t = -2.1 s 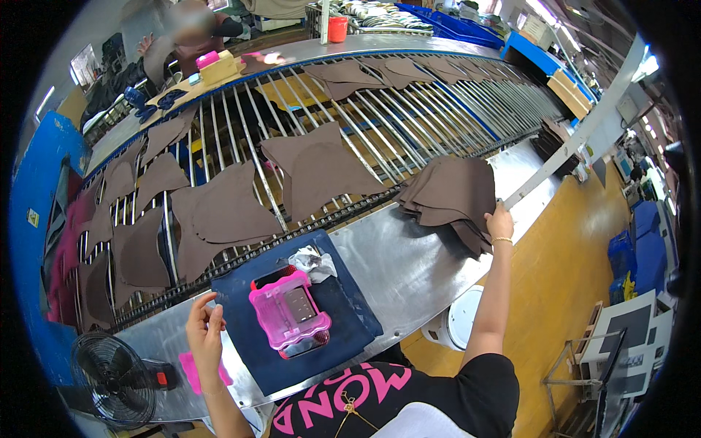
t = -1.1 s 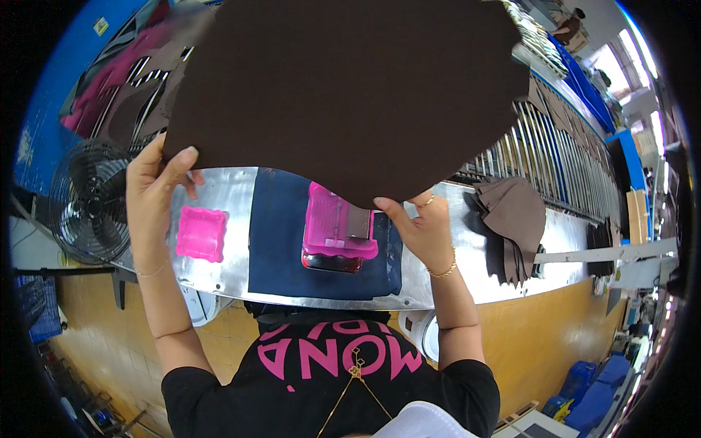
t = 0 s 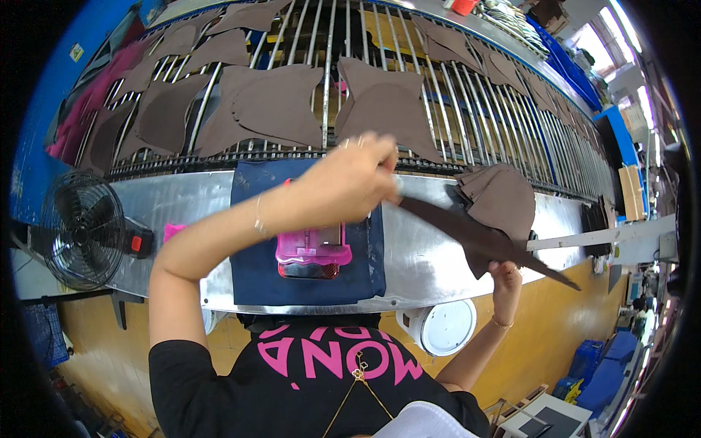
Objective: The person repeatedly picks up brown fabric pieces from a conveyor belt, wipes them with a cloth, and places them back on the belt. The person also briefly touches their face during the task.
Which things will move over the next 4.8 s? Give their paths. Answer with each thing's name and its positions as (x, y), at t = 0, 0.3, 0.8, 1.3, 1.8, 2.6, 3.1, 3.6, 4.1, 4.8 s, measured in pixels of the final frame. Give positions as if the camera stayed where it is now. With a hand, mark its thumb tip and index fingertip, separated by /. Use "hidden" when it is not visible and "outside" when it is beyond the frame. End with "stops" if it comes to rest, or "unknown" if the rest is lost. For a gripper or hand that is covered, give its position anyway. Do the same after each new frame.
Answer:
brown fabric piece: (482, 239) (498, 146) (403, 95) (400, 108) (379, 106) stops
brown fabric piece: (504, 199) (504, 199) (504, 199) (504, 199) (504, 199) (512, 212) (538, 184) (329, 79) (269, 111) (452, 263)
left hand: (387, 192)/(386, 190) (500, 71)/(504, 58) (305, 304)/(327, 287) outside (105, 419)/outside outside outside (121, 275)/(109, 177) (144, 196)/(144, 186) (320, 226)/(328, 217)
right hand: (496, 262)/(491, 262) (537, 212)/(560, 195) (405, 135)/(402, 131) (402, 116)/(390, 124) (515, 232)/(518, 239) (530, 240)/(535, 242) (560, 204)/(564, 196) (431, 152)/(430, 133) (330, 209)/(344, 199) (464, 259)/(459, 252)

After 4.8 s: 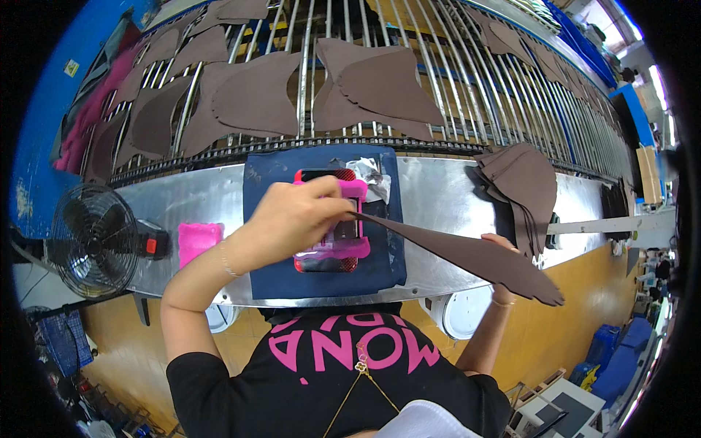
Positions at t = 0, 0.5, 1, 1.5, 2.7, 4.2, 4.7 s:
brown fabric piece: (476, 257) (508, 90) (472, 97) (424, 66) stops
brown fabric piece: (528, 184) (528, 184) (528, 184) (528, 184) (546, 158) (429, 225) (500, 98)
left hand: (339, 217)/(347, 208) (317, 172)/(320, 127) (249, 184)/(242, 145) (267, 173)/(267, 136) (277, 176)/(281, 136) (305, 204)/(310, 198) (357, 177)/(357, 148)
right hand: (488, 247)/(483, 240) (491, 144)/(497, 135) (487, 116)/(486, 120) (534, 222)/(541, 234) (565, 189)/(569, 193) (453, 237)/(454, 235) (547, 150)/(545, 141)

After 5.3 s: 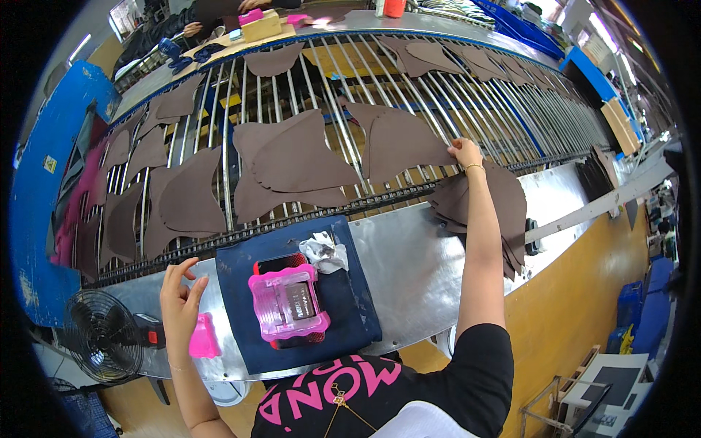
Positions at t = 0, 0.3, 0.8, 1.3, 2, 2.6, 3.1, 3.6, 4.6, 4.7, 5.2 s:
brown fabric piece: (403, 142) (413, 160) stops
brown fabric piece: (502, 203) (502, 203) (502, 203) (464, 133) (239, 248) (426, 284) (427, 209) (398, 150) (367, 134) stops
left hand: (205, 280)/(197, 260) (208, 278)/(201, 257) (218, 278)/(210, 255) (245, 260)/(226, 225) (156, 306)/(153, 300) (304, 294)/(307, 287) (361, 159)/(364, 159) (363, 93)/(367, 90) (207, 254)/(205, 237) (216, 256)/(211, 236) (215, 274)/(208, 255)
right hand: (453, 147)/(456, 142) (511, 204)/(520, 204) (513, 229)/(534, 227) (525, 200)/(523, 190) (315, 283)/(296, 281) (456, 290)/(454, 288) (474, 242)/(472, 216) (420, 168)/(418, 168) (509, 238)/(518, 245) (507, 234)/(519, 242) (518, 231)/(533, 235)

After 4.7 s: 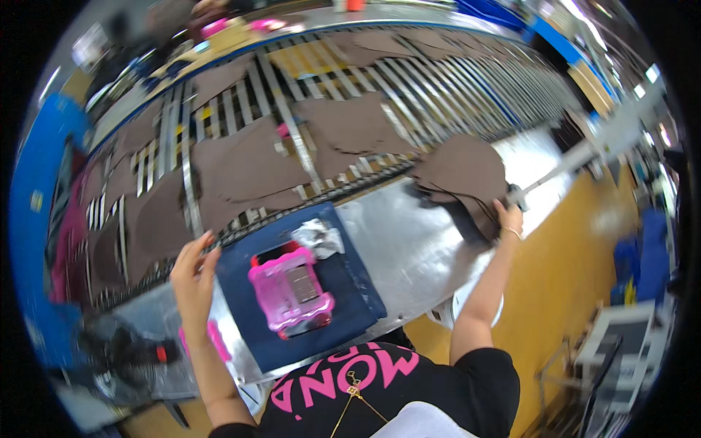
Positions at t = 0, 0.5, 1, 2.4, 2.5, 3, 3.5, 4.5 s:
brown fabric piece: (466, 168) (464, 174) (404, 141) (333, 305) (334, 315) (172, 118) (141, 139) (145, 161)
left hand: (214, 252)/(207, 233) (216, 269)/(206, 252) (239, 251)/(220, 223) (300, 283)/(297, 280) (318, 276)/(312, 277) (210, 296)/(188, 278) (220, 296)/(203, 280) (221, 290)/(213, 279)
right hand: (492, 198)/(505, 206) (502, 194)/(517, 196) (510, 155)/(515, 146) (454, 246)/(451, 238) (481, 235)/(478, 226) (266, 100)/(267, 89) (180, 131)/(178, 127) (267, 147)/(268, 137)

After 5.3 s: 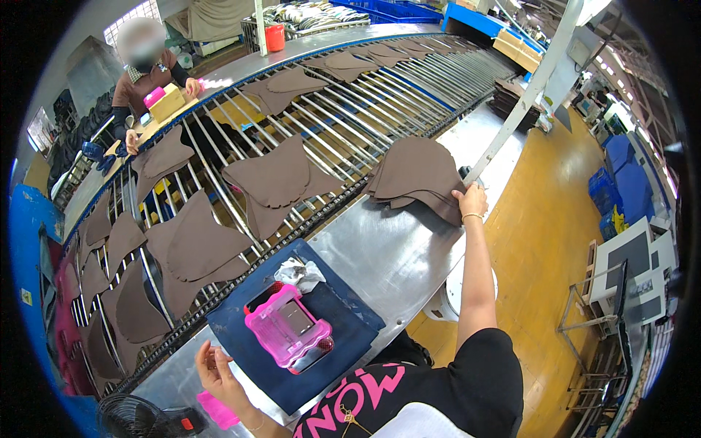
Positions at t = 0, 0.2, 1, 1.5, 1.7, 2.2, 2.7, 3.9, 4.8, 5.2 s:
brown fabric piece: (418, 170) (418, 168) (173, 267) (236, 285) (321, 286) (419, 203) (246, 163) (269, 194) stops
brown fabric piece: hidden hidden (415, 170) (415, 170) (415, 170) (415, 170) (415, 170) (415, 170) (290, 148) (200, 253)
left hand: (218, 351)/(209, 341) (220, 348)/(212, 338) (149, 366)/(144, 355) (202, 369)/(199, 367) (244, 339)/(240, 333) (310, 217)/(316, 214) (310, 149)/(312, 140) (200, 303)/(178, 275) (228, 293)/(201, 270) (156, 372)/(150, 365)
right hand: (455, 190)/(468, 188) (460, 179)/(460, 170) (280, 297)/(274, 286) (326, 290)/(330, 287) (373, 279)/(369, 275) (467, 213)/(464, 201) (312, 186)/(313, 179) (438, 181)/(449, 180) (374, 172)/(377, 157) (284, 295)/(279, 280)

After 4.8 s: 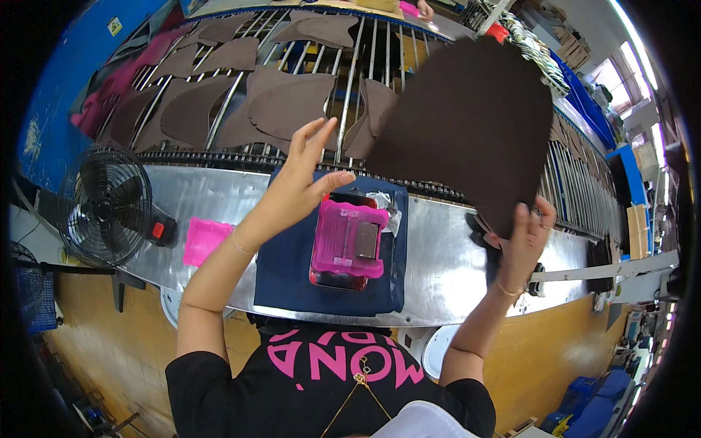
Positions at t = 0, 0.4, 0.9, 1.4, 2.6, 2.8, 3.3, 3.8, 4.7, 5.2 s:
brown fabric piece: (476, 126) (346, 118) (384, 209) (504, 237) (476, 151) stops
brown fabric piece: hidden (519, 236) (519, 236) (519, 236) (519, 236) (524, 239) (554, 198) (347, 104) (428, 248) (507, 230)
left hand: (343, 169)/(338, 130) (203, 162)/(204, 152) (279, 208)/(281, 201) (405, 232)/(406, 220) (327, 196)/(329, 188) (327, 199)/(330, 192) (316, 173)/(319, 158) (217, 153)/(223, 153) (317, 217)/(320, 209) (469, 162)/(475, 160)
right hand: (521, 205)/(528, 199) (378, 215)/(387, 201) (422, 251)/(422, 245) (500, 272)/(502, 262) (510, 272)/(524, 279) (508, 272)/(522, 282) (536, 235)/(540, 227) (395, 220)/(413, 193) (440, 273)/(441, 267) (527, 278)/(526, 278)

